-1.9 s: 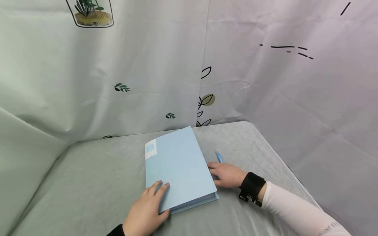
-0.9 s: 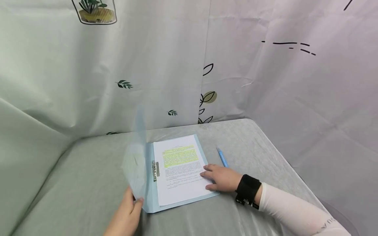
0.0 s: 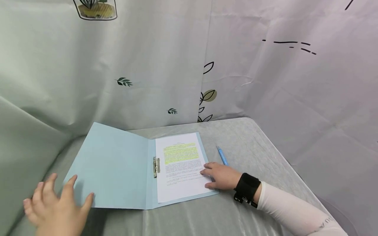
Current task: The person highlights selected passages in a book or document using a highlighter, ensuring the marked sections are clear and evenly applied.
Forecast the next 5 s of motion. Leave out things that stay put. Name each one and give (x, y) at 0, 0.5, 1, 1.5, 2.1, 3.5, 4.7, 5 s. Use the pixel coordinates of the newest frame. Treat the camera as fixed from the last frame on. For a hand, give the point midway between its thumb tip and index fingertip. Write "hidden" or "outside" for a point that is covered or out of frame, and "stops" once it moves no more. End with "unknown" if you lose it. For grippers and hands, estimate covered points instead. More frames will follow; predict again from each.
light blue folder: (141, 172) (141, 172) (125, 158) stops
blue highlighter: (223, 157) (223, 157) (223, 157) (223, 157) (219, 153) (172, 158) stops
clear highlighter cap: (218, 147) (218, 147) (218, 147) (218, 147) (217, 147) (165, 159) hidden hidden
left hand: (78, 190) (102, 205) (110, 202) (113, 199) (124, 184) (159, 170) (169, 178) (169, 176)
right hand: (201, 182) (200, 181) (200, 183) (200, 182) (215, 158) (177, 164) (168, 170) (169, 169)

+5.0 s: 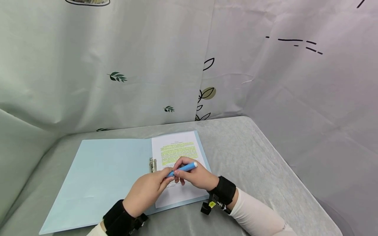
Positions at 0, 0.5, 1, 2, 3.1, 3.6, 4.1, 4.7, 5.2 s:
blue highlighter: (184, 168) (183, 168) (179, 168) (188, 159) stops
clear highlighter cap: hidden hidden hidden (27, 202) (39, 220) stops
left hand: (170, 182) (169, 180) (153, 173) (20, 204) unknown
right hand: (170, 175) (171, 173) (173, 171) (183, 159) (184, 159) (184, 158) (184, 158) (184, 157) (182, 160)

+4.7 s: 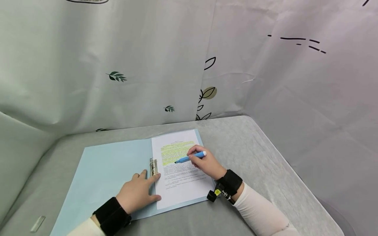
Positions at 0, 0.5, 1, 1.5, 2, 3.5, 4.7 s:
blue highlighter: (191, 157) (189, 159) (187, 161) (180, 163) (175, 162) (174, 164) (174, 165)
right hand: (185, 158) (183, 161) (181, 163) (174, 163) (170, 163) (169, 165) (170, 166)

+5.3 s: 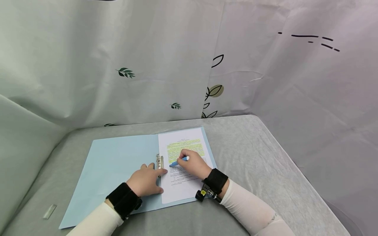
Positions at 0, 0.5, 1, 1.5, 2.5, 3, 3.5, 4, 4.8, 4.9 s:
blue highlighter: (180, 162) (179, 162) (180, 162) (181, 162) (182, 161) (184, 161) (184, 160) stops
right hand: (176, 163) (176, 163) (176, 163) (178, 162) (180, 162) (181, 162) (182, 162) (183, 161) stops

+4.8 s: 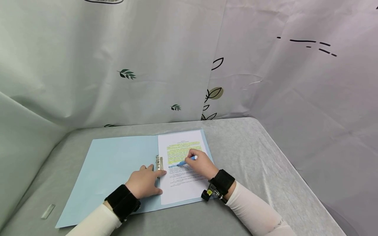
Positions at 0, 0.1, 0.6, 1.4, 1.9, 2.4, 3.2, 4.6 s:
blue highlighter: (187, 161) (187, 161) (188, 161) (190, 161) (192, 161) (193, 161) (194, 161) (197, 160)
right hand: (185, 162) (185, 162) (186, 162) (189, 162) (190, 162) (191, 161) (193, 161) (196, 161)

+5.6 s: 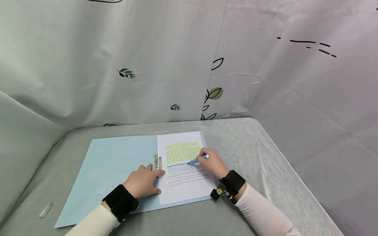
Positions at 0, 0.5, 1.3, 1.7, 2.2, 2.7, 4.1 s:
blue highlighter: (198, 160) (199, 160) (201, 160) (203, 159) (205, 159) (207, 159) (214, 158)
right hand: (197, 161) (199, 160) (200, 160) (202, 160) (204, 160) (207, 160) (214, 160)

